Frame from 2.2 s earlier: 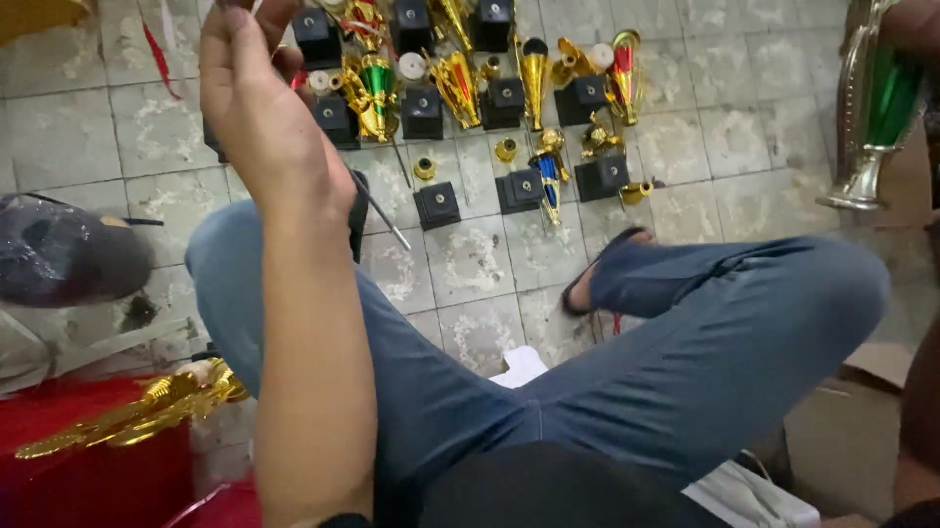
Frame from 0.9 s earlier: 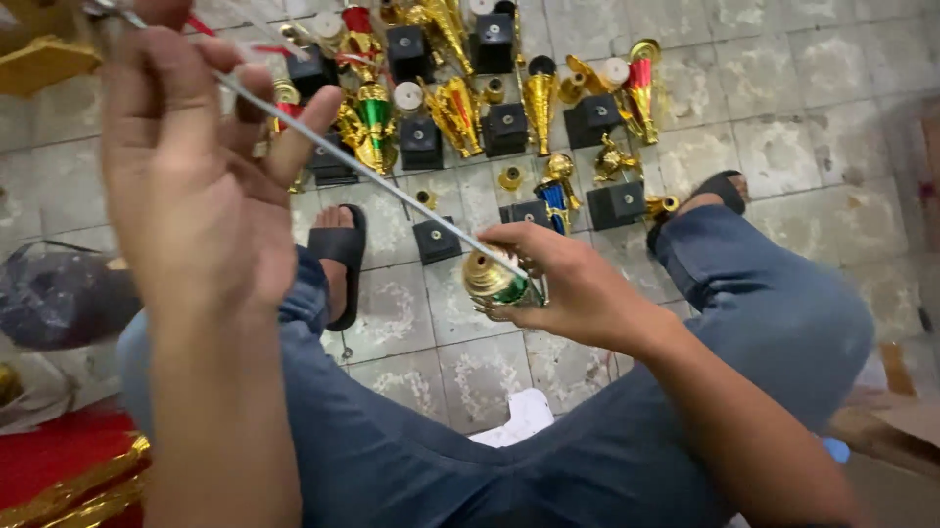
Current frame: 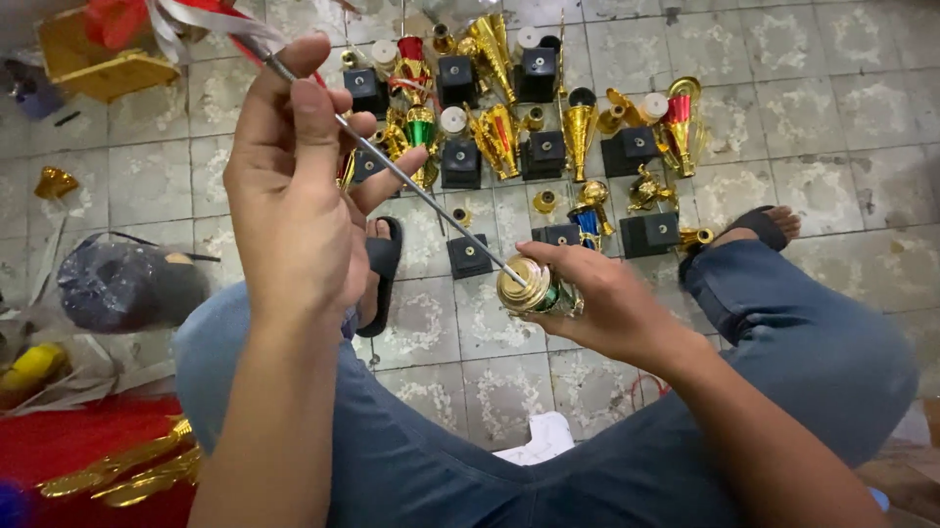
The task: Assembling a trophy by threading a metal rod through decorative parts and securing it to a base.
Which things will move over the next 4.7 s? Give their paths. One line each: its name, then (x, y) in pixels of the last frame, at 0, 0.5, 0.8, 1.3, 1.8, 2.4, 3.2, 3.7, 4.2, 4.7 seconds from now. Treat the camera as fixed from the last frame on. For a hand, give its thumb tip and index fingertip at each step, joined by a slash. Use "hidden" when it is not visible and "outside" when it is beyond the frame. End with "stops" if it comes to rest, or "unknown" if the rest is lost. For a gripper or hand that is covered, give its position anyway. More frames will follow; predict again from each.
gold trophy topper with ribbon and metal rod: (250, 41) (229, 37) outside (308, 24) (438, 85) (478, 93) (450, 115) (430, 171) (445, 151) (471, 109)
green and silver trophy cup body: (540, 290) (533, 298) (530, 303) (524, 313) (522, 311) (532, 350) (527, 341) (520, 353) (528, 385) (534, 370)
left hand: (312, 88)/(323, 50) (301, 83)/(315, 53) (335, 91)/(354, 57) (369, 111)/(402, 97) (464, 155)/(498, 156) (501, 170)/(531, 144) (431, 129)/(435, 113) (458, 157)/(472, 107) (452, 158)/(442, 97) (465, 160)/(422, 100)
right hand: (532, 322)/(518, 247) (527, 333)/(512, 257) (528, 340)/(509, 259) (518, 347)/(496, 269) (506, 335)/(508, 249) (506, 334)/(504, 293) (499, 334)/(498, 297) (494, 358)/(488, 312) (519, 382)/(499, 333) (524, 362)/(507, 315)

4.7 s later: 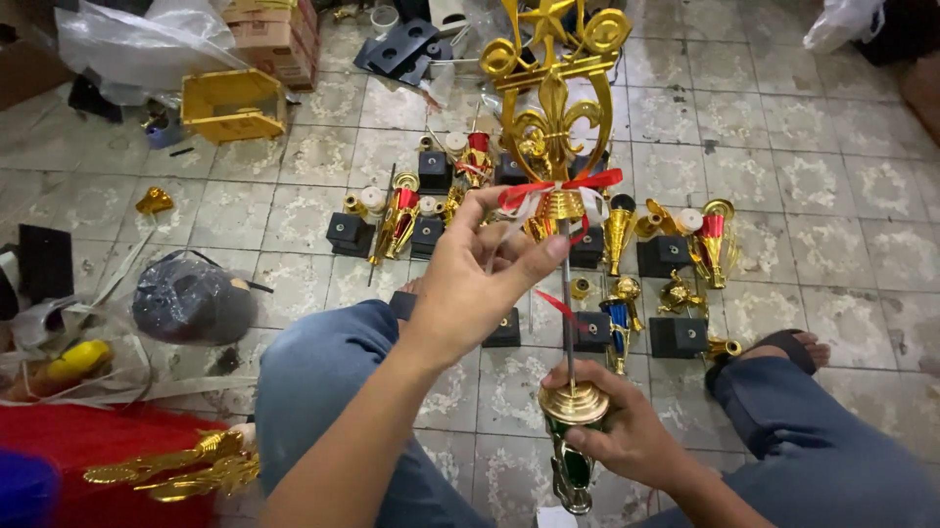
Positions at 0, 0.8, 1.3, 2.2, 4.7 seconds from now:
gold trophy topper with ribbon and metal rod: (562, 205) (540, 207) (553, 219) (644, 318) (254, 156)
green and silver trophy cup body: (573, 440) (568, 448) (584, 432) (632, 384) (255, 224)
gold bell-shaped trophy stem: (506, 289) (506, 289) (506, 289) (506, 289) (495, 247)
left hand: (559, 243)/(518, 192) (536, 229)/(583, 247) (547, 234)/(536, 204) (646, 319)/(639, 300) (199, 155)/(165, 136)
right hand: (566, 429)/(551, 383) (561, 433)/(542, 388) (561, 431)/(557, 378) (609, 355)/(655, 302) (505, 233)/(487, 242)

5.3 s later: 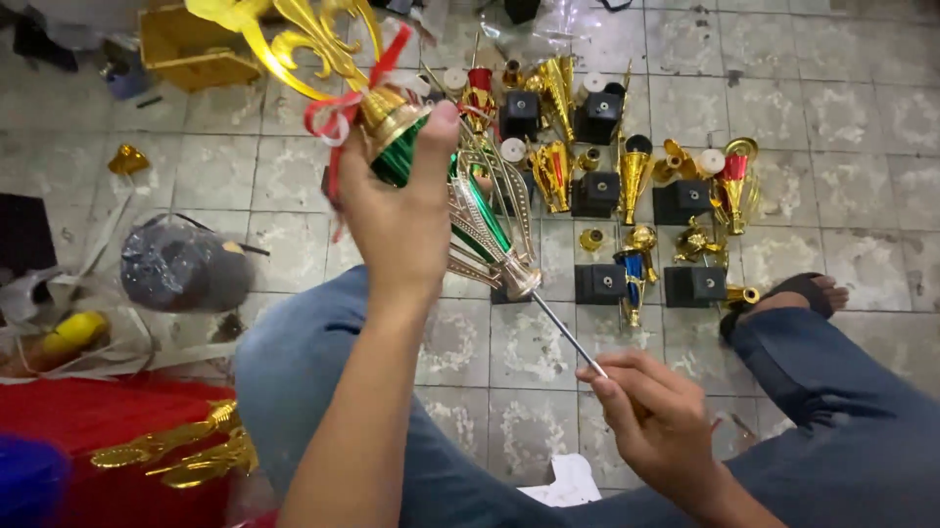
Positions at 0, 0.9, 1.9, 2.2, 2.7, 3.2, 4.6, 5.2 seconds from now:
gold trophy topper with ribbon and metal rod: (379, 110) (415, 131) (415, 125) (427, 128) (462, 141) (465, 146) (524, 193) (531, 196)
green and silver trophy cup body: (458, 198) (477, 209) (472, 206) (481, 213) (502, 227) (506, 231) (546, 270) (559, 278)
gold bell-shaped trophy stem: (540, 262) (602, 394) (609, 402) (601, 417) (593, 422) (597, 425) (593, 424) (599, 397)
left hand: (440, 111)/(410, 92) (473, 131)/(463, 125) (469, 137)/(446, 124) (480, 137)/(461, 127) (511, 153)/(495, 151) (517, 158)/(501, 150) (570, 214)/(547, 208) (573, 211)/(564, 230)
right hand: (595, 379)/(582, 373) (585, 363)/(586, 365) (584, 378)/(566, 380) (579, 385)/(554, 380) (578, 379)/(574, 393) (587, 379)/(562, 393) (581, 373)/(572, 353) (576, 368)/(584, 372)

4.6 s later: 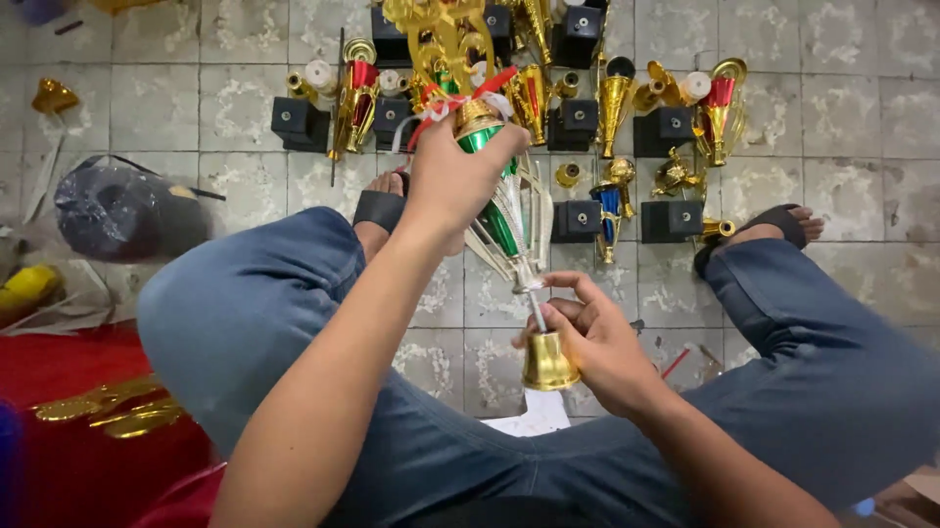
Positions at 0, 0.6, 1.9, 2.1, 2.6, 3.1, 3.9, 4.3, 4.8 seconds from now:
gold trophy topper with ribbon and metal rod: (473, 113) (480, 116) (458, 182) (495, 263) (469, 271) (455, 269) (444, 270) (457, 270) (470, 271)
green and silver trophy cup body: (499, 202) (513, 210) (527, 241) (536, 294) (524, 284) (519, 281) (517, 275) (527, 277) (530, 279)
gold bell-shaped trophy stem: (548, 361) (554, 334) (609, 314) (599, 316) (597, 290) (595, 299) (598, 283) (590, 282) (578, 278)
left hand: (523, 136)/(500, 132) (528, 133)/(518, 155) (513, 172)/(522, 191) (524, 250)/(540, 261) (503, 251)/(521, 261) (490, 251)/(500, 261) (477, 249)/(481, 275) (488, 250)/(494, 272) (502, 237)/(517, 263)
right hand: (539, 311)/(532, 291) (534, 305)/(544, 309) (620, 364)/(638, 299) (630, 361)/(632, 299) (632, 320)/(627, 302) (639, 314)/(643, 309) (617, 318)/(637, 236) (591, 316)/(601, 253) (543, 297)/(574, 236)

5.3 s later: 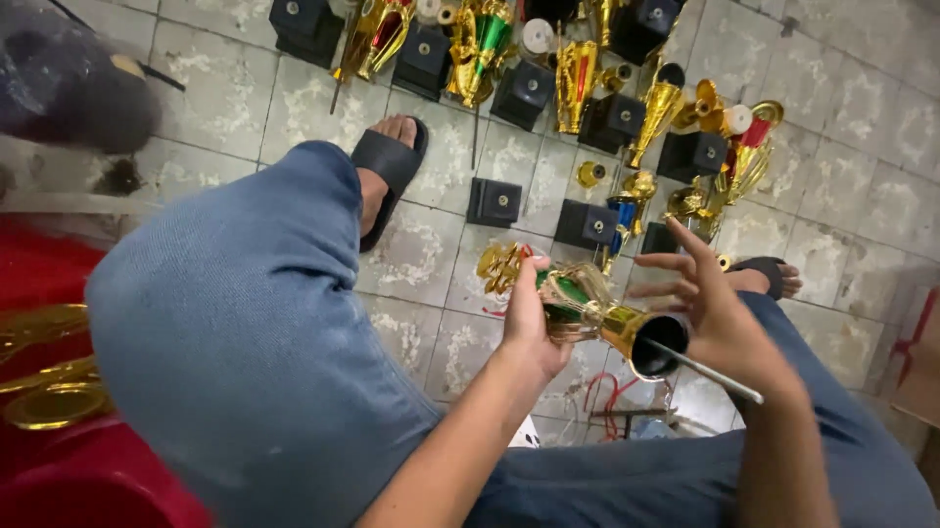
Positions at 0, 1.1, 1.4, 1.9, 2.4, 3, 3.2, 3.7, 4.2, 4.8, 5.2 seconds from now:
gold trophy topper with ribbon and metal rod: (508, 270) (537, 256) (536, 256) (534, 255) (533, 260) (530, 250) (533, 257) (518, 270) hidden hidden hidden
green and silver trophy cup body: (568, 298) (612, 314) (614, 318) (609, 315) (607, 321) (598, 308) (597, 306) (553, 289) (544, 281) (530, 275) (540, 286)
gold bell-shaped trophy stem: (645, 339) (698, 383) (699, 387) (693, 384) (686, 392) (679, 380) (676, 370) (605, 310) hidden hidden hidden
black square trophy base: (493, 202) (493, 202) (493, 202) (493, 202) (493, 202) (508, 178) (644, 109) (794, 414) (742, 418) (723, 394) (724, 375)
left hand: (551, 252)/(572, 269) (585, 264)/(588, 273) (586, 264)/(588, 272) (584, 264)/(585, 280) (579, 270)/(586, 284) (573, 256)/(591, 273) (576, 255)/(603, 275) (549, 252)/(560, 260) (563, 265)/(570, 271) (550, 256)/(557, 262) (549, 256)/(561, 267)
right hand: (628, 345)/(676, 220) (534, 253)/(528, 237) (553, 279)/(545, 267) (546, 231)/(533, 228) (547, 208)/(546, 196) (513, 214)/(534, 170) (648, 143)/(645, 154) (732, 335)/(753, 267) (734, 399)/(794, 323) (721, 401)/(736, 349) (708, 391)/(722, 343)

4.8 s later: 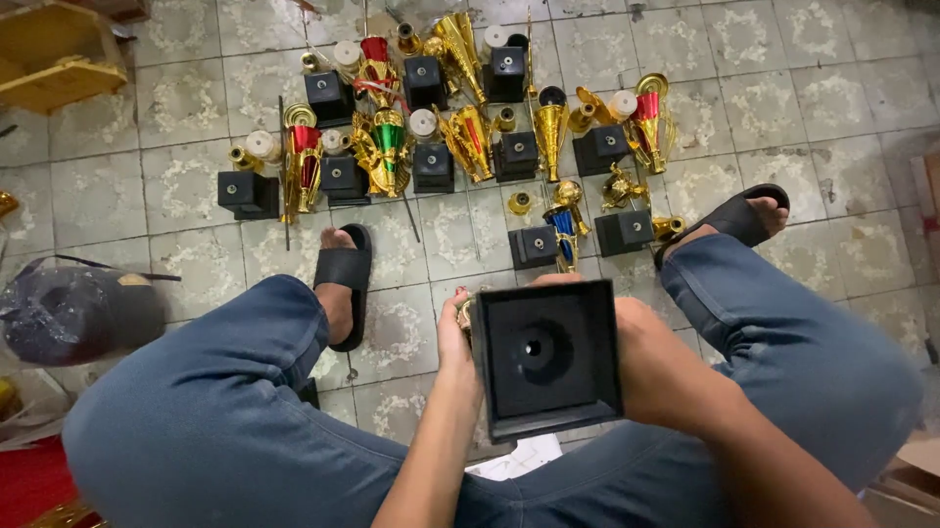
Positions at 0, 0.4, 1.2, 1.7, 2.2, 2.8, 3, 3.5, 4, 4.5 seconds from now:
gold trophy topper with ribbon and metal rod: hidden hidden (429, 317) (431, 319) (455, 319) hidden hidden hidden (471, 337) (465, 336)
green and silver trophy cup body: (464, 315) (469, 322) (485, 298) (490, 292) (487, 307) (503, 316) stops
black square trophy base: (545, 356) (556, 340) (588, 244) (592, 230) (575, 267) (577, 271) (585, 275) (585, 276) (585, 269) (584, 265)
small metal nut: hidden hidden hidden hidden hidden hidden hidden (597, 260) (583, 262) (577, 267)
left hand: (471, 293)/(485, 295) (464, 294)/(483, 298) (449, 273)/(481, 283) (451, 272)/(484, 285) (473, 282)/(498, 286) (492, 286)/(505, 301) (499, 289)/(510, 300) (499, 292)/(516, 297) (491, 292)/(510, 308) (486, 292)/(506, 307)
right hand: (541, 363)/(530, 316) (540, 359)/(539, 315) (548, 314)/(567, 272) (537, 300)/(569, 263) (696, 249)/(678, 196) (605, 241)/(582, 217) (614, 229)/(585, 187) (611, 276)/(605, 258) (595, 284)/(580, 266) (601, 290)/(573, 273)

